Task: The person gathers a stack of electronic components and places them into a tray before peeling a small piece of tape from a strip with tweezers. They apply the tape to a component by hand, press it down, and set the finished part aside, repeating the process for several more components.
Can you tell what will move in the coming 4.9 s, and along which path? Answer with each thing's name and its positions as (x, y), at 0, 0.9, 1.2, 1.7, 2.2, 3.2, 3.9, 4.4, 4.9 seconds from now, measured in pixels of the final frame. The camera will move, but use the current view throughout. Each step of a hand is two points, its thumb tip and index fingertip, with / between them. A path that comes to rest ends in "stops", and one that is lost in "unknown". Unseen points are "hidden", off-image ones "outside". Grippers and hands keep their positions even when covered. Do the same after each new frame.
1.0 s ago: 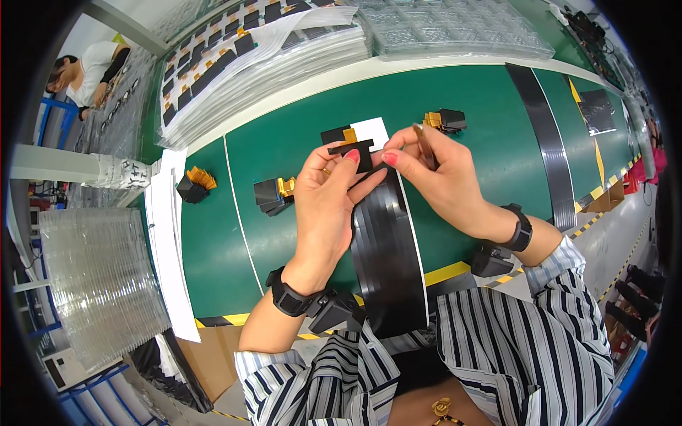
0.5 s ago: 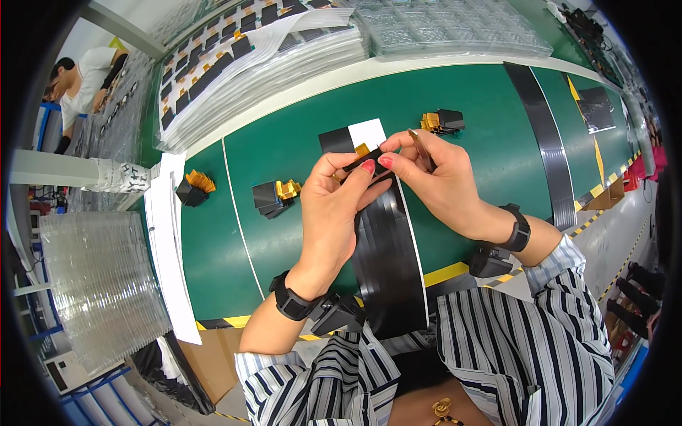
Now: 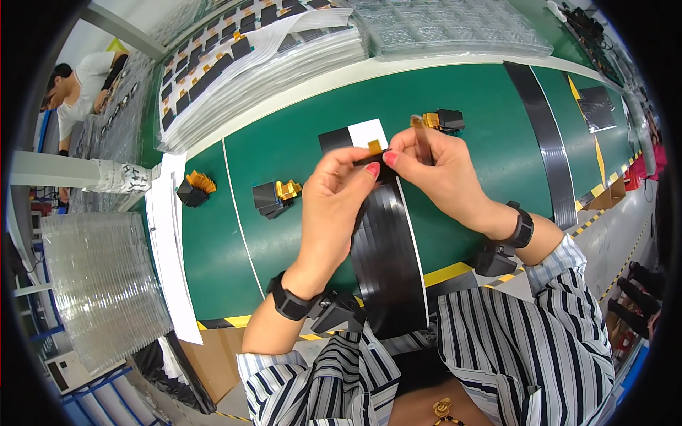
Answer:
metal tweezers with yellow end: (423, 144) (420, 140) (444, 129) (481, 113) (392, 112) (423, 117) (420, 132) (422, 123) (423, 120)
black component with orange flex connector: (377, 162) (379, 163) (409, 126) (437, 126) hidden hidden hidden hidden hidden
black component with orange flex connector: (270, 195) (270, 195) (270, 195) (270, 195) (270, 195) (260, 178) (329, 146) (345, 155) (348, 157)
small black tape piece: hidden hidden hidden hidden (351, 142) (360, 159) (354, 166) (357, 157) (361, 155)
left hand: (369, 168)/(366, 159) (366, 167)/(369, 157) (371, 169)/(370, 151) (360, 180)/(352, 154) (372, 194)/(351, 164) (258, 183)/(254, 174) (321, 146)/(326, 139) (337, 154)/(339, 152) (341, 155)/(341, 156)
right hand: (391, 158)/(393, 154) (390, 155)/(386, 151) (423, 116)/(417, 112) (466, 92)/(456, 93) (394, 100)/(382, 106) (441, 99)/(417, 93) (442, 114)/(431, 105) (439, 108)/(428, 101) (440, 107)/(429, 98)

